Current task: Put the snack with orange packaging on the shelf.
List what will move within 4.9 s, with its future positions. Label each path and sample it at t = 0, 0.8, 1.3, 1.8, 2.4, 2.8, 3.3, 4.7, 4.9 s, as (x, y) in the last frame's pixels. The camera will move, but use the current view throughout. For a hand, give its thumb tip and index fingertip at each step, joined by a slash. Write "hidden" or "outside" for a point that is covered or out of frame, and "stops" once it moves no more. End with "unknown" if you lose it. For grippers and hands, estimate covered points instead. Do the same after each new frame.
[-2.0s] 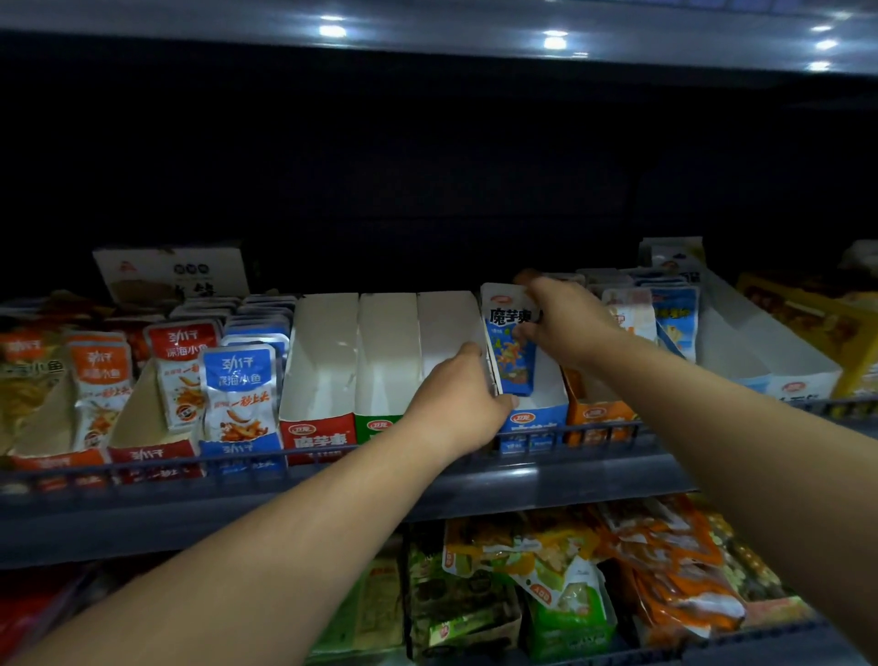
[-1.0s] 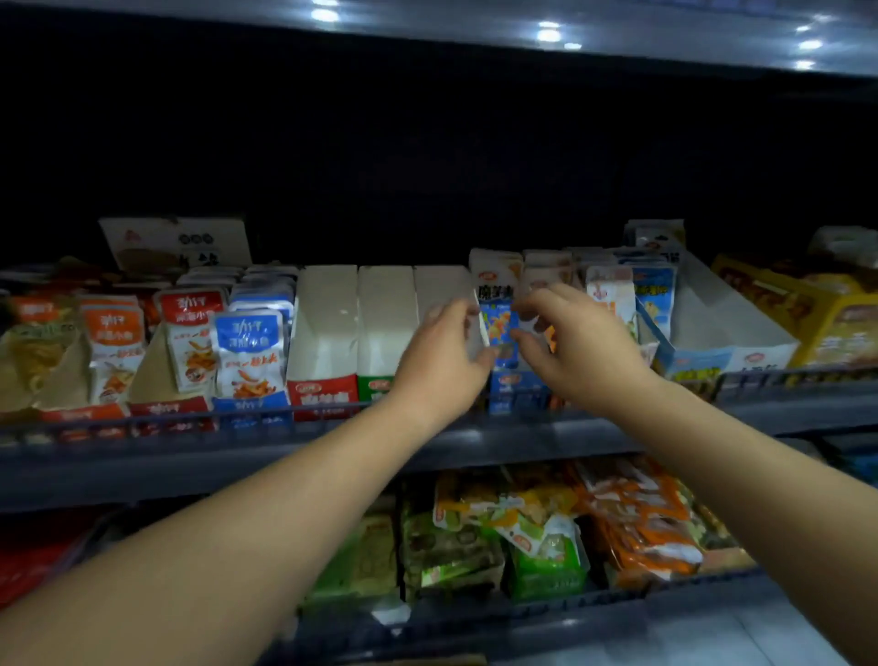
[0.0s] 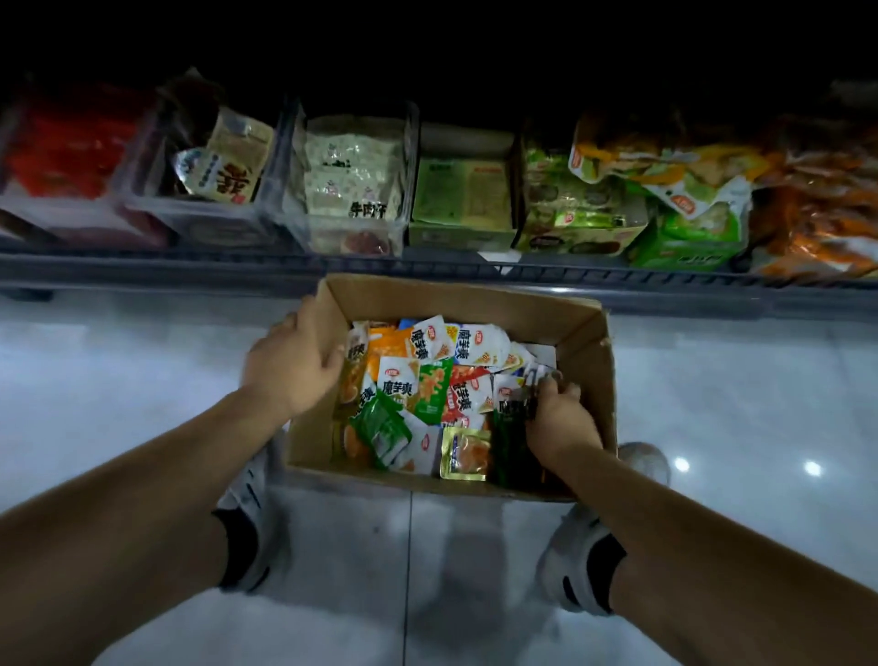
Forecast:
orange snack packet: (548, 427) (509, 402) (339, 350) (279, 340) (268, 329) (294, 336) (464, 224) outside outside
orange snack packet: (409, 343) (409, 343) (405, 344) (401, 344) (345, 349) (313, 340) (461, 234) outside outside
left hand: (341, 344)/(314, 303) (343, 348)/(313, 296) (344, 349)/(355, 340) (283, 334)/(291, 323) (306, 317)/(314, 313) (311, 335)/(314, 318) (451, 226)/(467, 213) outside outside
right hand: (537, 417)/(545, 380) (509, 412)/(525, 356) (392, 351)/(401, 316) (425, 344)/(441, 351) (371, 284)/(366, 290) (503, 351)/(496, 350) (484, 244)/(488, 245) outside outside

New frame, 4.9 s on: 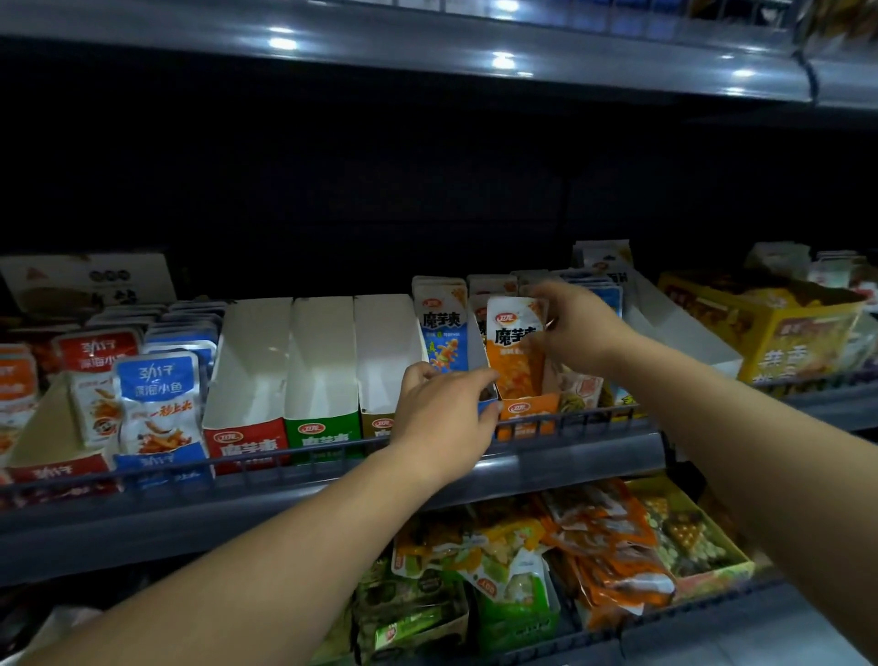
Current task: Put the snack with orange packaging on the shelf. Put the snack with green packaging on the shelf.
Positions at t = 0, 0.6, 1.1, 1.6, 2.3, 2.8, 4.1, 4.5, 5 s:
orange snack packet: (514, 347) (499, 333) (495, 342) stops
orange snack packet: (514, 347) (499, 333) (495, 342) stops
left hand: (502, 391)/(498, 359) (498, 397)/(500, 358) (353, 501)/(363, 486) outside outside outside outside outside outside
right hand: (522, 341)/(527, 286) (513, 315)/(515, 277) (438, 518)/(439, 518) outside outside outside outside outside outside

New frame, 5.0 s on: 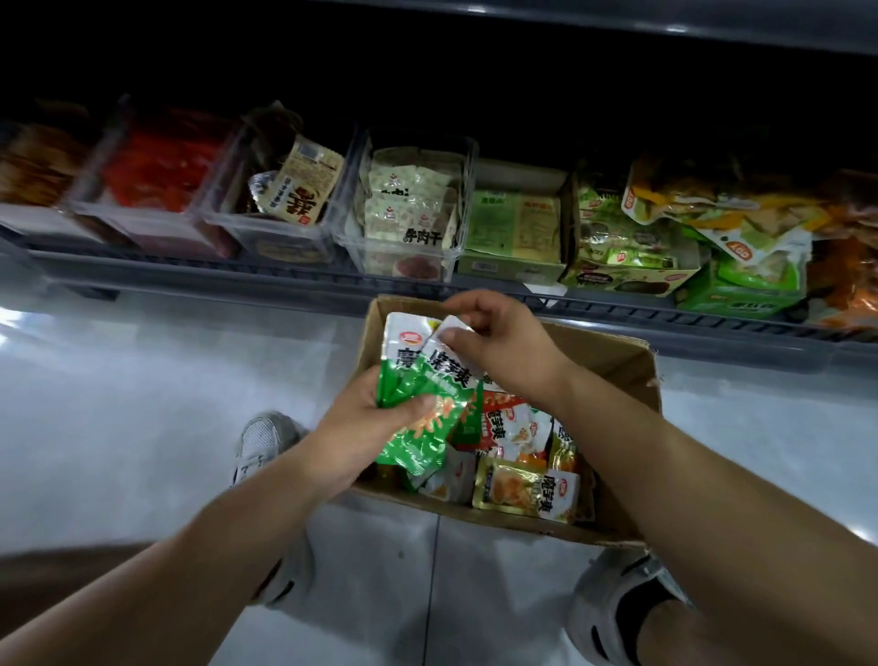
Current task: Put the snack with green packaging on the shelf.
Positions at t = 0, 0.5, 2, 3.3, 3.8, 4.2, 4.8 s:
green snack packets: (416, 393) (342, 372) (315, 377) (504, 372) outside hidden outside
left hand: (437, 396)/(431, 374) (345, 381)/(347, 364) (322, 387)/(322, 366) (497, 312)/(478, 283) outside unknown
right hand: (444, 331)/(442, 317) (465, 393)/(486, 379) (438, 432)/(438, 422) (498, 368)/(488, 325) outside unknown

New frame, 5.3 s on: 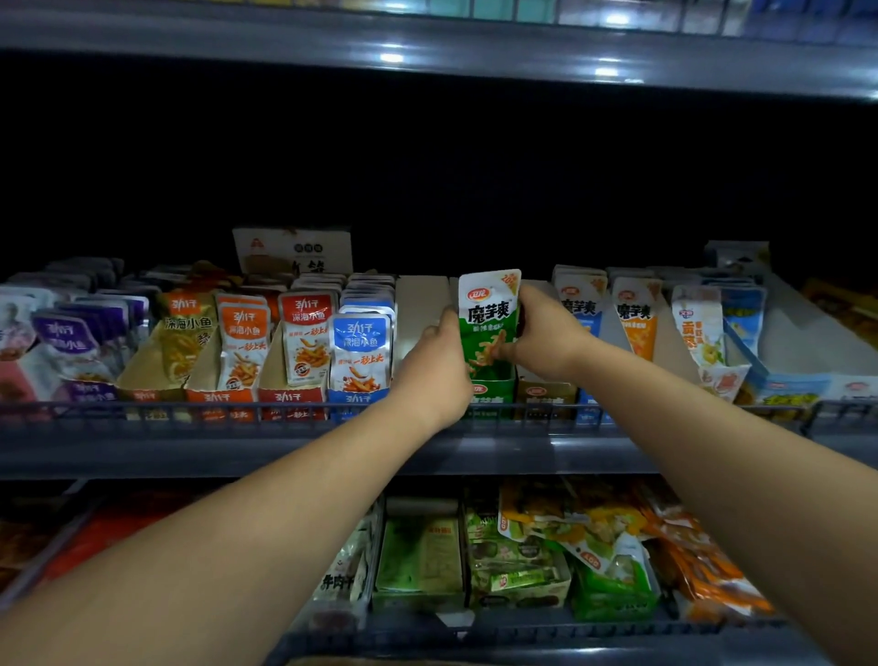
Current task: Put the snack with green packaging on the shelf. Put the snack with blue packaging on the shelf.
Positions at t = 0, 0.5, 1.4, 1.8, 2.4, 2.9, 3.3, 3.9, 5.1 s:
left hand: (463, 370)/(463, 317) (465, 359)/(450, 330) (466, 357)/(449, 351) (432, 367)/(427, 350) outside outside outside outside outside
right hand: (492, 349)/(495, 301) (483, 327)/(484, 290) (476, 299)/(480, 244) (481, 381)/(479, 360) outside outside outside outside outside

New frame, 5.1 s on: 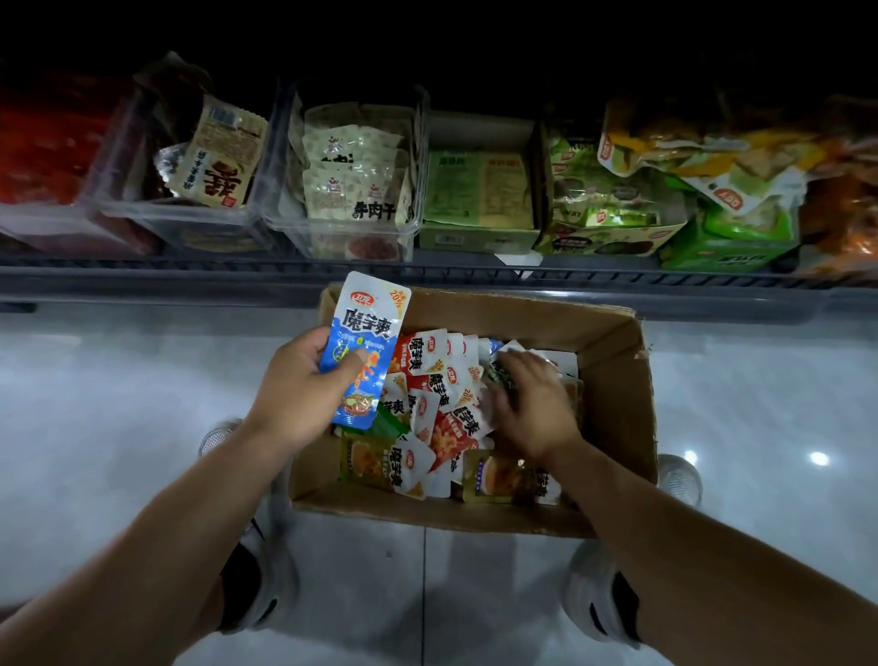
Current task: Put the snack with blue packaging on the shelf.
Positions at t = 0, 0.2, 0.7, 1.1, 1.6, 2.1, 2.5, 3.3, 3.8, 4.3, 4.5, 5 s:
blue snack packet: (362, 350) (361, 351) (363, 353) (364, 354) (359, 366) (408, 378) (619, 130) hidden hidden outside outside hidden
blue snack packet: hidden hidden (502, 358) (503, 365) (495, 314) (412, 373) (610, 136) hidden hidden outside outside hidden
left hand: (362, 349)/(366, 335) (360, 348)/(363, 334) (363, 350)/(364, 337) (366, 350)/(369, 340) (365, 359)/(371, 351) (414, 390)/(418, 359) (576, 133)/(621, 88) unknown
right hand: (491, 380)/(500, 346) (491, 393)/(494, 365) (504, 362)/(508, 351) (511, 373)/(515, 356) (540, 303)/(550, 298) (428, 376)/(436, 378) (642, 107)/(632, 90) unknown

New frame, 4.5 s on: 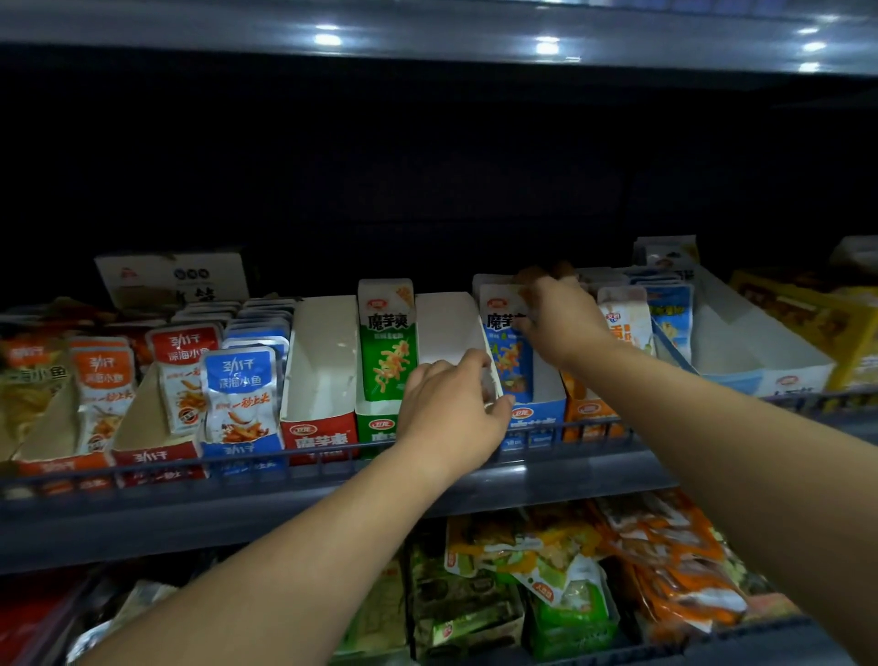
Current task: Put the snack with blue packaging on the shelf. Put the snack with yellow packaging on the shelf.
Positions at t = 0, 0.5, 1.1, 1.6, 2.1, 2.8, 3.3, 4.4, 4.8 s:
blue snack packet: (506, 341) (489, 331) stops
blue snack packet: (506, 341) (489, 331) stops
left hand: (508, 382)/(487, 351) (482, 378)/(474, 354) outside outside outside outside outside outside outside
right hand: (516, 318)/(524, 282) (507, 397)/(504, 371) outside outside outside outside outside outside outside

